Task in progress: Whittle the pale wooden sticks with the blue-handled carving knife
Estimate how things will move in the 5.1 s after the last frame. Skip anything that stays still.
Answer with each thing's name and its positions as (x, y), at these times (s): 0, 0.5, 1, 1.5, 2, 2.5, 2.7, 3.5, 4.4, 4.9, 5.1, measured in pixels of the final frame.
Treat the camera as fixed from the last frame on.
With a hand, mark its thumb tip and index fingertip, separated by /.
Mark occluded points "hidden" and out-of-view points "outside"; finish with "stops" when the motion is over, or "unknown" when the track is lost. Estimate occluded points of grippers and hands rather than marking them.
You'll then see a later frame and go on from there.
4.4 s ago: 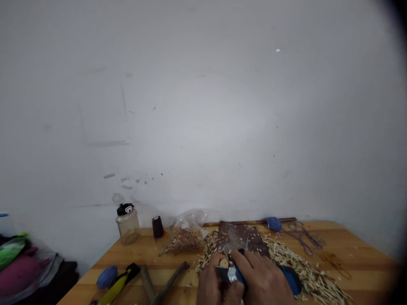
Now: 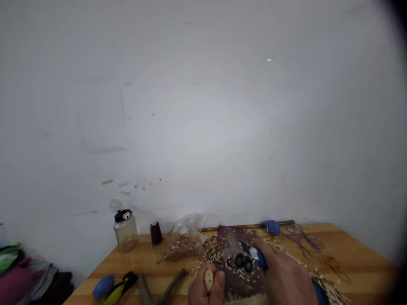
blue-handled carving knife: (262, 260) (260, 272) (253, 272) (243, 278) (241, 278) (241, 277) (241, 277) (238, 275) (263, 254) (245, 277) (241, 281)
pale forked wooden stick: hidden (213, 267) (219, 265) (217, 265) (221, 265) (221, 262) (221, 262) (222, 261) (217, 267) stops
right hand: (268, 265)/(251, 244) (258, 270)/(244, 253) (246, 269)/(235, 262) (245, 274)/(233, 265) (245, 270)/(232, 258) (247, 272)/(232, 257) (249, 273)/(233, 258) (249, 271)/(233, 256) (265, 257)/(253, 240) (252, 277)/(232, 262) (249, 274)/(232, 265)

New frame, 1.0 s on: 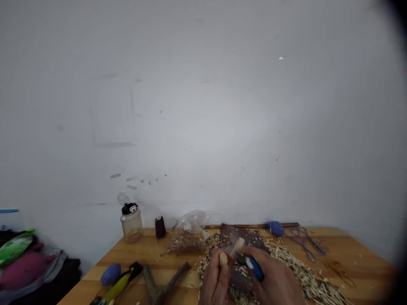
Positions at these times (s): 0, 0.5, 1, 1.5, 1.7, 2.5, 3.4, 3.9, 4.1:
blue-handled carving knife: (258, 269) (247, 274) (245, 274) (245, 273) (245, 273) (243, 271) (267, 252) (249, 274) (245, 277)
left hand: (224, 262)/(230, 263) (223, 261)/(232, 268) (228, 273)/(230, 262) (227, 272)/(227, 252) (229, 273)/(228, 252) (230, 269)/(223, 253) (224, 263)/(223, 260) (229, 265)/(229, 257) (239, 280)/(238, 267)
right hand: (250, 266)/(239, 258) (249, 271)/(237, 261) (249, 267)/(237, 255) (250, 269)/(237, 254) (253, 270)/(238, 255) (253, 268)/(237, 253) (269, 256)/(258, 239) (256, 274)/(237, 259) (253, 271)/(236, 261)

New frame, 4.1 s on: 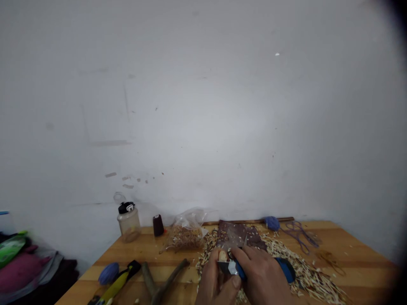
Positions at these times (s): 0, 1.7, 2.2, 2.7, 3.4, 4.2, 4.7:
blue-handled carving knife: (242, 271) (268, 246) (253, 258) (252, 268) (258, 254) (254, 258) (257, 266)
pale forked wooden stick: (223, 258) hidden (201, 279) (207, 267) (219, 254) (223, 268) (231, 284)
right hand: (250, 265)/(233, 256) (258, 238)/(252, 235) (231, 260)/(233, 266) (229, 260)/(231, 259) (243, 248)/(244, 256) (237, 254)/(233, 252) (239, 264)/(236, 264)

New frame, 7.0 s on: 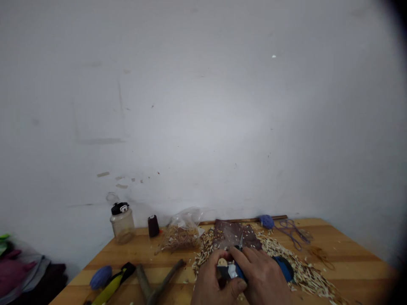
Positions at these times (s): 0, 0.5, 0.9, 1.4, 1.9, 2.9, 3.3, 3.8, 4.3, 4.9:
blue-handled carving knife: (241, 273) (240, 273) (260, 254) (253, 265) (243, 271) (241, 274) (241, 272) (262, 256) (256, 262) (252, 264)
pale forked wooden stick: (222, 263) (221, 267) (219, 267) (216, 266) (217, 266) (220, 265) (221, 261) (222, 258) stops
left hand: (244, 282)/(231, 260) (243, 282)/(228, 282) unknown
right hand: (249, 268)/(231, 253) (247, 271)/(228, 254) (261, 258)/(248, 239) (250, 262)/(236, 247) (251, 270)/(230, 253) (248, 270)/(228, 255) (249, 268)/(229, 252) (259, 257)/(246, 241) (252, 260)/(241, 248) (257, 264)/(239, 248)

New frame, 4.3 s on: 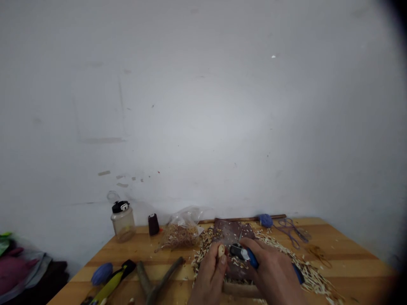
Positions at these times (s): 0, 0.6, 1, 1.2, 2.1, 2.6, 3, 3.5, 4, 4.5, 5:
blue-handled carving knife: (253, 259) (249, 261) (249, 261) (249, 261) (244, 265) (242, 266) (241, 265) (240, 267) (238, 264) (238, 264) (258, 250)
pale forked wooden stick: (221, 252) (221, 252) (220, 252) (220, 252) (221, 253) (221, 254) (219, 254) (220, 254) (221, 254) (221, 254) (219, 261)
left hand: (224, 255)/(227, 252) (225, 254)/(229, 256) (225, 253)/(228, 257) (224, 253)/(228, 259) (227, 257)/(229, 258) (229, 259)/(231, 254) (228, 263)/(230, 257) (227, 260)/(228, 257) (239, 267)/(231, 262) (235, 264)/(232, 255) (240, 271)/(225, 275)
right hand: (250, 257)/(239, 245) (254, 261)/(237, 245) (257, 262)/(237, 246) (257, 262)/(238, 245) (249, 264)/(233, 251) (246, 264)/(231, 249) (246, 263)/(231, 250) (246, 263)/(230, 251) (246, 264)/(229, 253) (246, 263)/(229, 249) (258, 252)/(245, 237)

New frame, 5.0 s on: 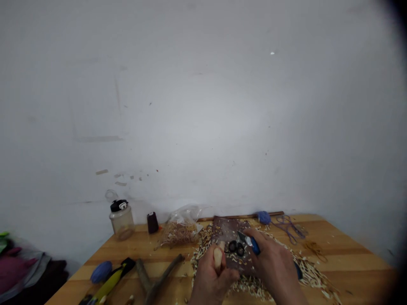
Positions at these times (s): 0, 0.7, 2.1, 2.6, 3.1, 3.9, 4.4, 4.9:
blue-handled carving knife: (256, 247) (236, 262) (237, 260) (236, 259) (250, 250) (240, 259) (237, 261) (235, 261)
left hand: (238, 267)/(223, 271) (237, 267)/(228, 254) (230, 261)/(230, 256) (225, 258)/(227, 259) (223, 250)/(226, 256) (233, 262)/(233, 255) (234, 262)/(229, 254) (230, 260)/(227, 255)
right hand: (256, 248)/(243, 234) (244, 258)/(226, 248) (243, 257)/(228, 242) (246, 256)/(232, 243) (250, 248)/(239, 236) (245, 257)/(230, 246) stops

